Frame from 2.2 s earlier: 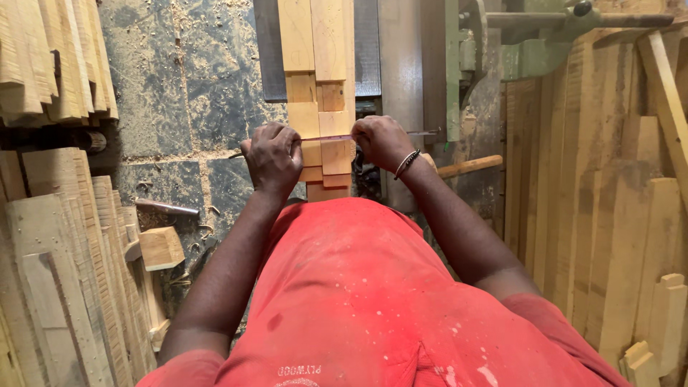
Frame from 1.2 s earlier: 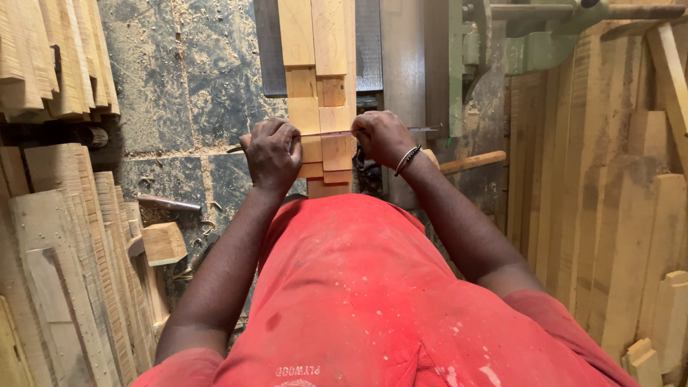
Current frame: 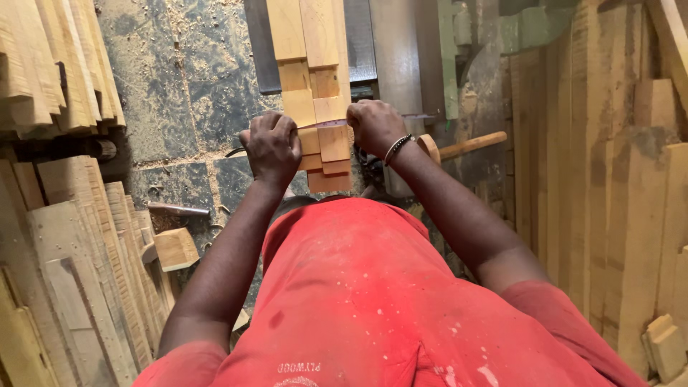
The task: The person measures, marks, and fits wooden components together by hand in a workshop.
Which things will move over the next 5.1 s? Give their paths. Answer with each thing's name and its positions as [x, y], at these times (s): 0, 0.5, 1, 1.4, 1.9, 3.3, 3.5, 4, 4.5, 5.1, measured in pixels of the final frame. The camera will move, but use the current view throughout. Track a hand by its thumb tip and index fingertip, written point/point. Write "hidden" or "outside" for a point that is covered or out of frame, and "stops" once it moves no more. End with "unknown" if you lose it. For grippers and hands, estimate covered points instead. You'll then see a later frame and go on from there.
small white tape measure: [312, 126] [340, 174] [421, 161] [400, 133] hidden [443, 155] stops
wooden marking gauge: [443, 153] [443, 153] [443, 153] [440, 155] [549, 187] [388, 110] [386, 117] [385, 95] [393, 73] [399, 73]
notched wooden rail with tenon: [324, 67] [324, 67] [324, 67] [324, 67] [324, 67] [321, 16] [322, 12] [325, 0] outside outside
left hand: [293, 131]/[292, 130] [373, 174]/[366, 147] [457, 157]/[450, 149] [440, 129]/[426, 127] [468, 168]/[464, 151] [348, 131]/[321, 91] [339, 121]/[342, 117] [335, 112]/[342, 114] [335, 84]/[348, 92] [346, 90]/[358, 98]
right hand: [353, 116]/[354, 123] [388, 171]/[392, 171] [497, 161]/[513, 143] [435, 181]/[450, 145] [585, 207]/[555, 175] [380, 126]/[386, 97] [383, 131]/[385, 102] [387, 99]/[385, 54] [404, 47]/[357, 55] [401, 61]/[374, 40]

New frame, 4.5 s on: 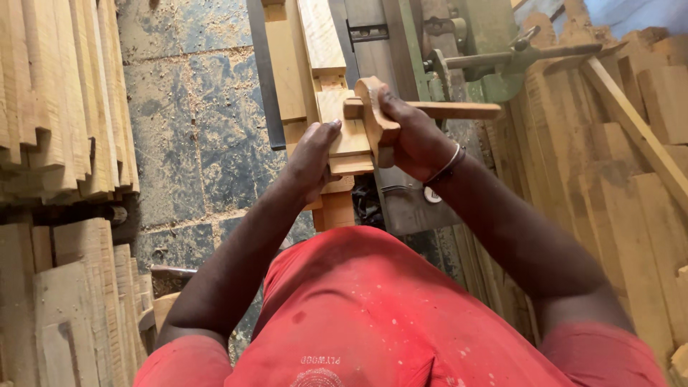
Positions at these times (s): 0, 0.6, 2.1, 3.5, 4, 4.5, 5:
wooden marking gauge: [380, 113] [383, 113] [477, 193] [389, 105] [523, 115] [473, 190] [419, 127]
notched wooden rail with tenon: [327, 65] [330, 65] [331, 69] [341, 91] [334, 81] [332, 84] [333, 73]
left hand: [334, 121]/[345, 130] [343, 127]/[353, 135] [355, 159]/[359, 158] [334, 100]/[342, 121] [344, 129]/[350, 138] [348, 143]/[351, 146] [347, 131]/[351, 138]
right hand: [385, 88]/[351, 98] [384, 97]/[363, 87] [460, 199]/[488, 172] [397, 72]/[368, 86] [486, 125]/[537, 81] [457, 190]/[488, 161] [460, 93]/[415, 88]

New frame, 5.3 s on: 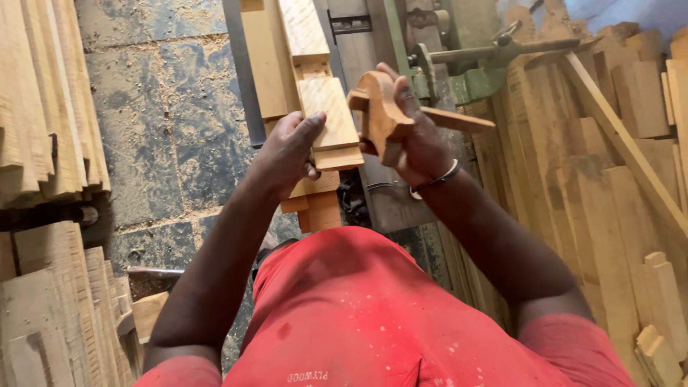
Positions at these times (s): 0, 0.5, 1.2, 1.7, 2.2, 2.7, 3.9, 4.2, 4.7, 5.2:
wooden marking gauge: [384, 110] [381, 98] [373, 91] [399, 109] [467, 176] [474, 135] [373, 98] [371, 93] [375, 98] [477, 164]
notched wooden rail with tenon: [311, 59] [309, 53] [316, 60] [323, 62] [334, 65] [329, 57] [322, 81] [327, 98] [333, 101] [330, 94]
left hand: [322, 114]/[324, 130] [317, 101]/[323, 120] [312, 89]/[323, 114] [329, 119]/[332, 129] [338, 155]/[338, 157] [332, 141]/[334, 148] [319, 101]/[323, 120] [313, 95]/[330, 114] [319, 101]/[333, 119] [318, 121]/[328, 131]
right hand: [409, 82]/[376, 71] [403, 66]/[371, 55] [391, 56]/[359, 45] [423, 89]/[397, 67] [447, 185]/[471, 159] [493, 141]/[493, 102] [396, 59]/[345, 72] [385, 65]/[350, 71] [391, 80]/[364, 80] [460, 177]/[487, 147]

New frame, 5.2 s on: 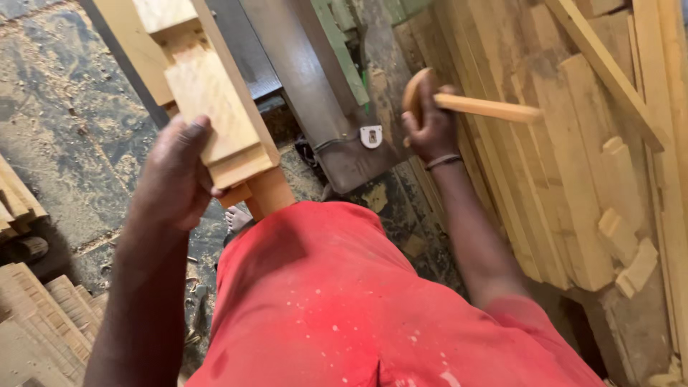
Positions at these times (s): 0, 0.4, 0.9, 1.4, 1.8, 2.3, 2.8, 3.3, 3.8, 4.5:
wooden marking gauge: [421, 99] [424, 83] [270, 73] [271, 67] [270, 67] [257, 80] [461, 52] [427, 85] [258, 97] [275, 110]
notched wooden rail with tenon: [201, 75] [193, 53] [203, 87] [206, 77] [211, 79] [210, 89] [209, 66] [202, 54] [202, 83] [220, 127]
left hand: [196, 117]/[219, 121] [201, 114]/[222, 120] [195, 102]/[218, 114] [200, 90]/[225, 108] [201, 90]/[224, 108] [196, 103]/[222, 111] [213, 117]/[229, 129] [218, 121]/[232, 129] [206, 115]/[221, 127] [179, 104]/[213, 111]
right hand: [406, 117]/[428, 76] [416, 96]/[437, 53] [282, 38]/[243, 42] [284, 28]/[257, 28] [284, 29]/[253, 29] [259, 46]/[245, 49] [430, 81]/[481, 30] [407, 97]/[443, 62] [268, 75]/[240, 73] [283, 111]/[272, 107]

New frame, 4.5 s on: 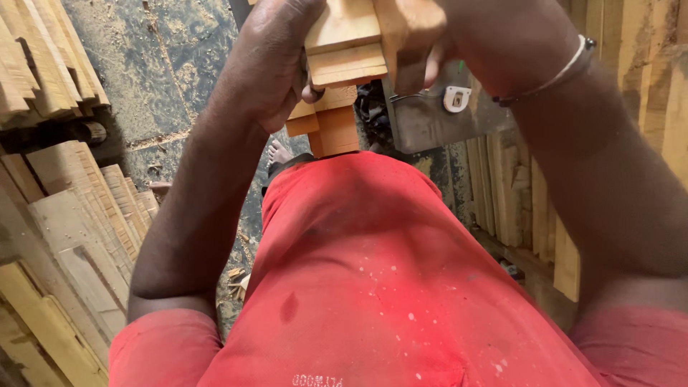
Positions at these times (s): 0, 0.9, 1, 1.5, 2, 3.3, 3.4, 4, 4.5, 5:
wooden marking gauge: [409, 27] [379, 89] [377, 97] [375, 101] [365, 74] [368, 97] [367, 91] [358, 36] [371, 82] [378, 106]
notched wooden rail with tenon: [343, 32] [326, 17] [324, 17] [324, 28] [322, 26] [320, 25] [319, 24] [318, 19] [325, 21] [324, 15]
left hand: outside/[338, 12] [329, 73]/[329, 80] [329, 74]/[327, 81] [327, 74]/[324, 78] [319, 63]/[317, 65] [321, 74]/[316, 73] [322, 69]/[312, 66] [322, 72]/[321, 74] [330, 72]/[311, 70] [328, 65]/[313, 60]
right hand: [421, 30]/[404, 24] [385, 80]/[375, 68] [383, 89]/[374, 72] [382, 92]/[371, 86] [373, 59]/[359, 59] [376, 84]/[364, 83] [376, 78]/[364, 77] [367, 8]/[358, 23] [381, 64]/[371, 75] [388, 92]/[374, 95]

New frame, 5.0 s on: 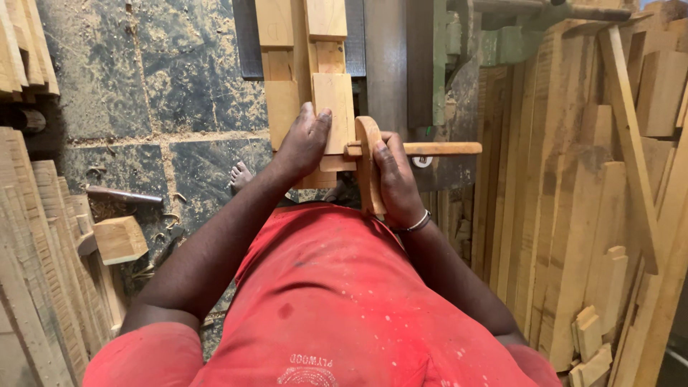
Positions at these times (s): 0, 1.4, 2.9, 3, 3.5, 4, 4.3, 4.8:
wooden marking gauge: [370, 153] [403, 146] [403, 146] [402, 151] [435, 171] [536, 101] [534, 109] [455, 64]
notched wooden rail with tenon: [329, 67] [300, 35] [338, 36] [332, 32] [355, 27] outside outside outside
left hand: [327, 109]/[310, 101] [282, 107]/[320, 110] [311, 112]/[320, 133] [307, 62]/[312, 80] outside outside [444, 59]/outside outside
right hand: [380, 143]/[366, 143] [431, 127]/[399, 121] [443, 139]/[390, 119] [440, 145]/[386, 124] [471, 171]/[433, 127] [582, 126]/[568, 34] [577, 147]/[582, 22] [481, 61]/[468, 6]

